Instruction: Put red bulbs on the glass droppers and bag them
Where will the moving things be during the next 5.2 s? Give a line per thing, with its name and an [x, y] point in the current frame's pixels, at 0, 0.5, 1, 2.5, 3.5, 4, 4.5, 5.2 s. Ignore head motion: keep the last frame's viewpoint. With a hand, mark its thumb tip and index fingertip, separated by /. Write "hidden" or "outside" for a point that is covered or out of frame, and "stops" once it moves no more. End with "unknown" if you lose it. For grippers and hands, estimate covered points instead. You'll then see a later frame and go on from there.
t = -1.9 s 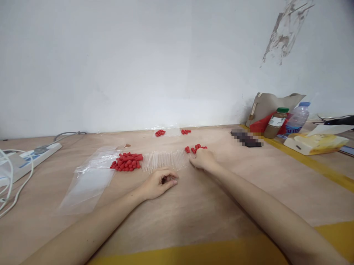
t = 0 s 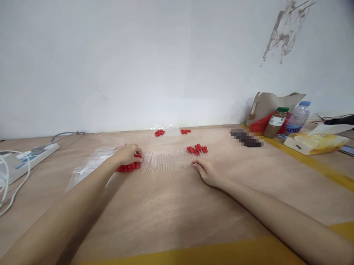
red rubber bulb: [138, 155] [147, 148] [169, 167] [170, 178] [195, 142] [196, 149] stops
clear glass dropper tube: [188, 163] [188, 160] [185, 165] [180, 176] [200, 150] [200, 156] hidden hidden
left hand: [142, 160]/[140, 156] [149, 149]/[148, 147] [172, 171]/[167, 166] [176, 179]/[177, 178] [173, 178]/[176, 176] [174, 179]/[176, 180] [152, 159]/[156, 158] [143, 160]/[146, 161]
right hand: [196, 164]/[191, 165] [196, 165]/[189, 162] [191, 166]/[187, 166] [186, 175]/[182, 177] [199, 151]/[202, 157] [196, 153]/[201, 161] [189, 156]/[191, 160] [187, 156]/[188, 155]

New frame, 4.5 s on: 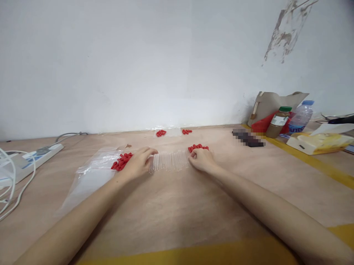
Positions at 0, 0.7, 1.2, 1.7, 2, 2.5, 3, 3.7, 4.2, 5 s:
red rubber bulb: [146, 160] [146, 160] [165, 161] [172, 171] [172, 171] [174, 175] [173, 176] [171, 171] [207, 144] [206, 148]
clear glass dropper tube: hidden [187, 156] [192, 153] [184, 168] [182, 170] [181, 173] [182, 175] [179, 171] [212, 151] [211, 156]
left hand: [153, 159]/[158, 158] [145, 160]/[148, 161] [166, 161]/[166, 154] [174, 173]/[171, 168] [174, 172]/[174, 168] [176, 176]/[179, 175] [177, 178]/[179, 178] [174, 174]/[177, 171] [174, 177]/[178, 177] [175, 178]/[175, 179]
right hand: [191, 156]/[192, 160] [188, 156]/[189, 155] [192, 155]/[192, 155] [190, 169]/[186, 169] [189, 172]/[185, 171] [189, 173]/[183, 173] [189, 175]/[187, 178] [184, 174]/[183, 175] [210, 149]/[213, 156] [207, 151]/[206, 150]

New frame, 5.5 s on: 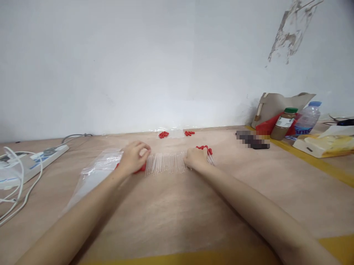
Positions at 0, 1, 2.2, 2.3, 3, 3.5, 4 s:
red rubber bulb: hidden [151, 146] [169, 173] [169, 174] [175, 173] [176, 176] [177, 179]
clear glass dropper tube: hidden hidden [189, 159] [188, 152] [186, 172] [185, 176] [186, 178]
left hand: [150, 152]/[149, 152] [152, 147]/[150, 148] [172, 175]/[174, 172] [172, 175]/[174, 173] [178, 175]/[180, 173] [178, 178]/[181, 177] [179, 181]/[181, 181]
right hand: [189, 158]/[190, 158] [187, 158]/[189, 159] [192, 159]/[192, 159] [192, 156]/[194, 156] [194, 173]/[190, 175] [191, 176]/[185, 177] [193, 177]/[189, 180]

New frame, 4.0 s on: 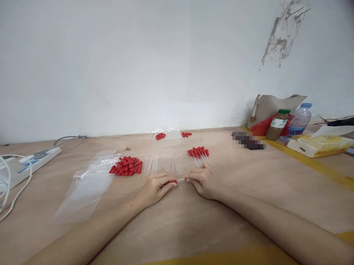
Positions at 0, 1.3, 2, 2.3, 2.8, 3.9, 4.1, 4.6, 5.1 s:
red rubber bulb: [173, 181] [175, 173] [186, 152] [185, 152] [183, 153] stops
clear glass dropper tube: [182, 180] [184, 178] [190, 159] [189, 159] hidden [187, 162] stops
red rubber bulb: hidden hidden hidden hidden hidden [124, 159] [125, 160] [170, 172] [170, 176]
clear glass dropper tube: hidden hidden hidden hidden [181, 162] [200, 153] [200, 153] [186, 169] [181, 174]
left hand: [175, 183]/[178, 183] [170, 178]/[176, 168] [170, 180]/[173, 180] [170, 181]/[169, 180] [171, 181]/[173, 180] [128, 162]/[126, 162] [128, 162]/[127, 162] [169, 172]/[171, 166] [174, 178]/[177, 178]
right hand: [189, 178]/[186, 182] [189, 176]/[190, 181] [190, 158]/[192, 161] [188, 155]/[191, 160] [185, 160]/[186, 163] [205, 159]/[201, 156] [205, 159]/[201, 157] [192, 171]/[188, 171] [188, 176]/[184, 178]

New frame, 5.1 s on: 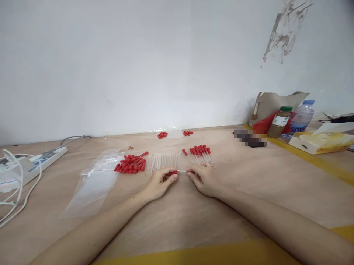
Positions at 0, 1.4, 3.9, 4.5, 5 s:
red rubber bulb: [173, 173] [173, 178] hidden [188, 151] [188, 151]
red rubber bulb: [145, 154] [145, 154] hidden [165, 168] [173, 170]
clear glass dropper tube: hidden hidden [182, 158] [187, 167] [182, 171]
left hand: [177, 176]/[179, 175] [178, 179]/[182, 178] [143, 148]/[138, 148] [172, 169]/[171, 167] [174, 171]/[174, 169]
right hand: [190, 173]/[186, 175] [186, 178]/[184, 181] [183, 158]/[185, 159] [196, 168]/[190, 163] [191, 172]/[187, 173]

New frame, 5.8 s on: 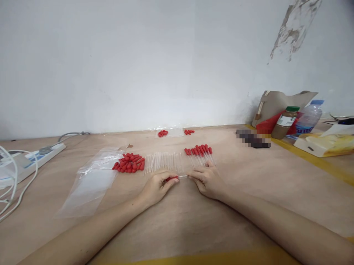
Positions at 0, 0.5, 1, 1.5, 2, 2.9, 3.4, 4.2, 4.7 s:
red rubber bulb: [173, 178] [173, 181] [173, 180] [176, 180] [191, 146] [190, 149] stops
clear glass dropper tube: [183, 177] [183, 179] [183, 180] [183, 180] [195, 154] hidden hidden hidden hidden
red rubber bulb: hidden hidden hidden hidden hidden hidden [119, 151] [168, 162] [168, 171]
clear glass dropper tube: hidden hidden hidden hidden hidden [181, 161] [190, 154] [192, 164] [178, 171]
left hand: [178, 180]/[180, 180] [178, 182]/[179, 182] [179, 182]/[181, 182] [173, 180]/[183, 173] [172, 179]/[176, 179] [172, 174]/[169, 177] [129, 151]/[126, 153] [165, 162]/[167, 159] [174, 174]/[174, 171]
right hand: [193, 176]/[187, 178] [192, 178]/[189, 182] [189, 179]/[186, 184] [190, 181]/[191, 183] [195, 153]/[198, 161] [183, 158]/[185, 158] [193, 159]/[194, 162] [198, 167]/[192, 165] [185, 172]/[179, 170]

